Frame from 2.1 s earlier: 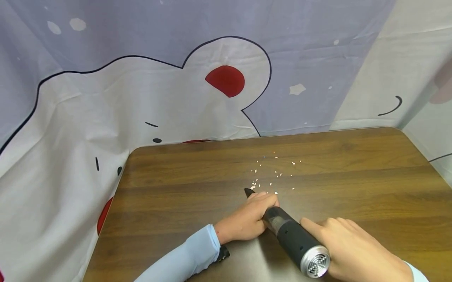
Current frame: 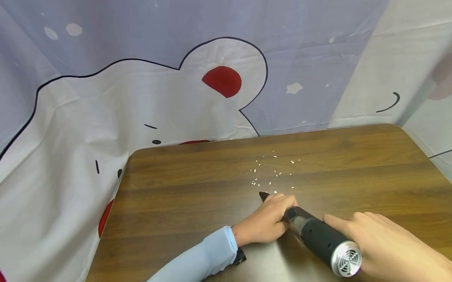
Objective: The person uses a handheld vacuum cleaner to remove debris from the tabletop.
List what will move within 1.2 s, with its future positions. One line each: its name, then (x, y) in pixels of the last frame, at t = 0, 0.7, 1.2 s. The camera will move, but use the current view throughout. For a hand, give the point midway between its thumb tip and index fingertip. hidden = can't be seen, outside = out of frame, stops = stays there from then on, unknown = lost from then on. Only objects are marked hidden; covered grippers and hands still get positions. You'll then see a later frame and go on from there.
black handheld vacuum cleaner: (317, 234) (306, 224) (299, 217)
left hand: (289, 217) (281, 207) (276, 201)
right hand: (330, 246) (320, 233) (312, 226)

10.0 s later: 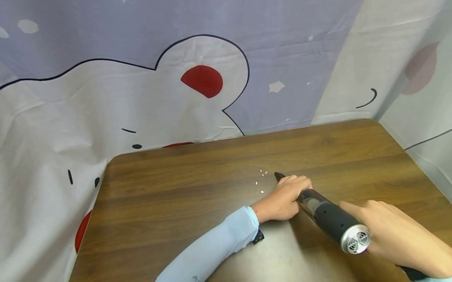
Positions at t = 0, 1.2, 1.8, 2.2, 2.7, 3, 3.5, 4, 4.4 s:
black handheld vacuum cleaner: (328, 216) (332, 235) (318, 227) (313, 224) (314, 217) (313, 215) (308, 208) (303, 205) (299, 201)
left hand: (297, 198) (292, 218) (283, 210) (281, 205) (284, 199) (284, 197) (281, 193) (277, 189) (273, 187)
right hand: (343, 228) (334, 247) (330, 238) (325, 235) (326, 229) (327, 226) (320, 220) (313, 215) (309, 210)

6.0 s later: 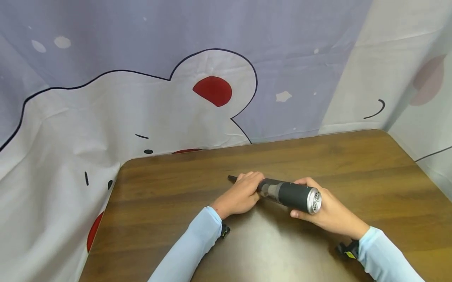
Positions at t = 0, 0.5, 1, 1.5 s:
black handheld vacuum cleaner: (286, 193) (278, 175) (271, 169) (267, 166)
left hand: (257, 188) (249, 180) (240, 170) (236, 167)
right hand: (288, 198) (285, 176) (279, 169) (277, 162)

